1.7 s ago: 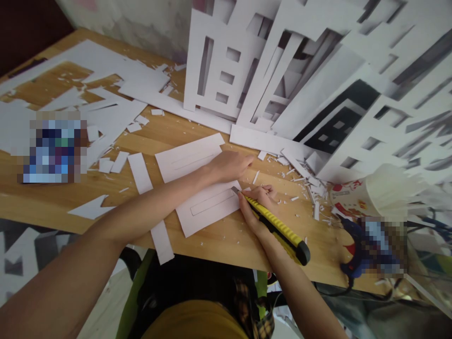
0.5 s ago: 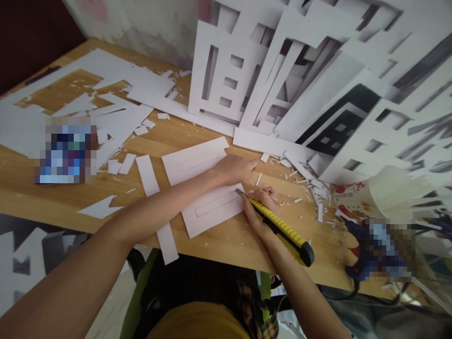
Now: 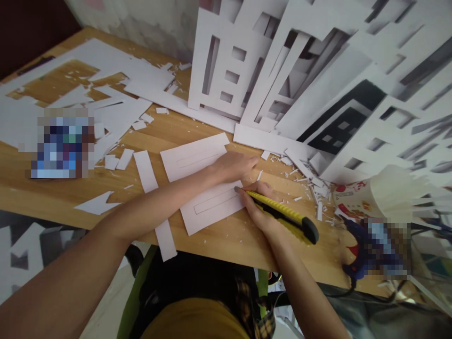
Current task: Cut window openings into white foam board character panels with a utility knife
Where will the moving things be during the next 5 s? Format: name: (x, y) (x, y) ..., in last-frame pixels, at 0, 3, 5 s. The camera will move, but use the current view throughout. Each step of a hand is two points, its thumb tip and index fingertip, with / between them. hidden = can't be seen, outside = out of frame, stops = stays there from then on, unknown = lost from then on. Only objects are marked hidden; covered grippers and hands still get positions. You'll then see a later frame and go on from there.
yellow and black utility knife: (281, 214) (274, 238) (286, 233)
left hand: (251, 167)/(250, 168) (252, 178)/(241, 182) (252, 180)/(238, 185)
right hand: (241, 190)/(243, 196) (276, 226)/(273, 246) (279, 211)/(275, 232)

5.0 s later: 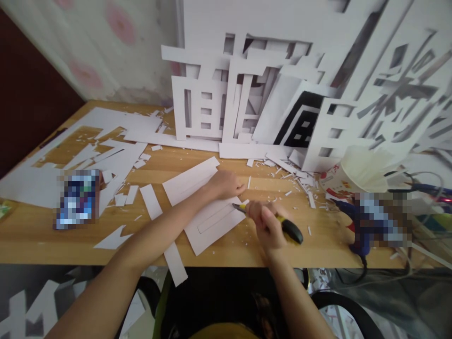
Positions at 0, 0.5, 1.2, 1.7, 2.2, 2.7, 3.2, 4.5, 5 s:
yellow and black utility knife: (272, 220) (270, 193) (267, 199) (268, 205) (271, 224) (281, 228) (275, 229) (271, 235) (266, 222)
right hand: (260, 203)/(266, 222) (254, 171)/(260, 195) (247, 182)/(256, 204) (255, 191)/(256, 210) (266, 208)/(264, 225) (278, 210)/(275, 229) (271, 213)/(271, 232) (265, 230)/(266, 242) (258, 210)/(266, 228)

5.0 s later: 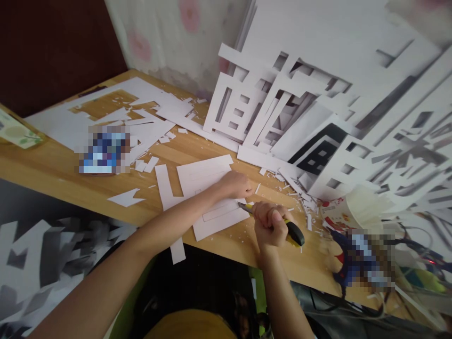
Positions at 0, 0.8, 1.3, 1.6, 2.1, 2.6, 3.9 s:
white foam board character panel: (208, 198) (208, 198) (208, 198) (209, 198) (226, 189) (268, 164) (270, 161)
yellow and black utility knife: (275, 222) (261, 188) (335, 197) (316, 209) (297, 217) (326, 222) (318, 253)
left hand: (250, 190)/(241, 196) (246, 191)/(248, 188) (254, 190)/(243, 198) (252, 190)/(241, 197) (284, 185)/(262, 194) (303, 198)/(295, 206) (226, 183)/(226, 178)
right hand: (272, 210)/(272, 229) (247, 172)/(253, 190) (318, 167)/(319, 198) (298, 192)/(294, 197) (276, 208)/(283, 216) (303, 203)/(305, 224) (311, 226)/(293, 233)

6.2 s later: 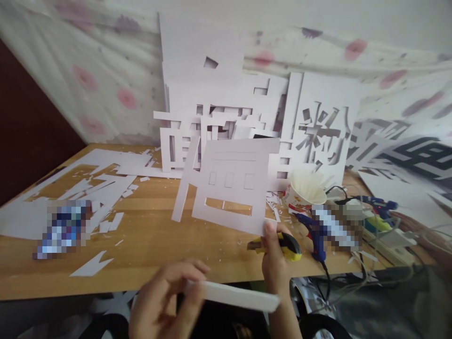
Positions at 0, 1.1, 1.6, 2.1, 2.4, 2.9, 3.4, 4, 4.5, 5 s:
white foam board character panel: (230, 182) (214, 184) (203, 178) (166, 165) (152, 169) (156, 175) (160, 178) (159, 180) (160, 175) (167, 182)
yellow and black utility knife: (278, 245) (267, 241) (283, 223) (281, 248) (259, 249) (252, 247) (253, 244) (244, 247) (241, 243) (282, 229)
right hand: (268, 223)/(264, 236) (256, 220)/(261, 236) (278, 204)/(272, 213) (291, 235)/(275, 226) (270, 239)/(254, 230) (264, 238)/(248, 233) (267, 236)/(250, 233) (254, 239)/(238, 236) (254, 233)/(240, 232) (298, 234)/(285, 213)

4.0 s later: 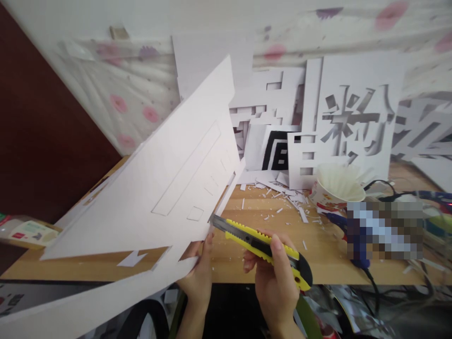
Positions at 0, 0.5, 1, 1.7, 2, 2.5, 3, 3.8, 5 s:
white foam board character panel: (180, 184) (181, 179) (187, 185) (241, 208) (239, 212) (239, 214) (232, 218) (239, 222) (242, 225)
yellow and black utility knife: (263, 246) (261, 242) (306, 228) (303, 199) (296, 197) (296, 200) (291, 203) (307, 223) (311, 236)
left hand: (209, 235)/(207, 230) (211, 233)/(213, 235) (201, 228)/(199, 227) (215, 240)/(217, 227) (229, 244)/(235, 239) (231, 239)/(231, 243) (223, 240)/(225, 245) (233, 248)/(234, 254) (222, 247)/(231, 257)
right hand: (274, 238)/(257, 235) (273, 233)/(259, 231) (323, 233)/(308, 211) (328, 197)/(304, 192) (320, 194)/(296, 194) (322, 195)/(295, 196) (315, 202)/(292, 195) (341, 229)/(308, 220) (353, 248)/(314, 233)

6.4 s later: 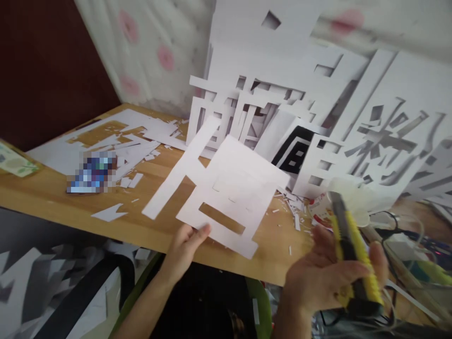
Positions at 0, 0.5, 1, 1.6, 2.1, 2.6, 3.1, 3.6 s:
white foam board character panel: (227, 188) (242, 230) (235, 224) (238, 229) (229, 220) (254, 208) (211, 186) (207, 157)
yellow and black utility knife: (352, 252) (307, 245) (296, 243) (303, 258) (288, 245) (315, 246) (327, 248) (255, 266)
left hand: (210, 224)/(206, 229) (198, 219)/(196, 207) (204, 209)/(209, 202) (209, 207)/(210, 208) (175, 209)/(179, 212) (194, 227)/(200, 229) (154, 211)/(162, 222) (191, 218)/(185, 206)
right hand: (363, 259)/(369, 243) (296, 228)/(294, 220) (286, 228)/(288, 219) (295, 238)/(295, 229) (278, 228)/(280, 219) (306, 224)/(304, 219) (371, 279)/(339, 242) (243, 261)/(251, 245)

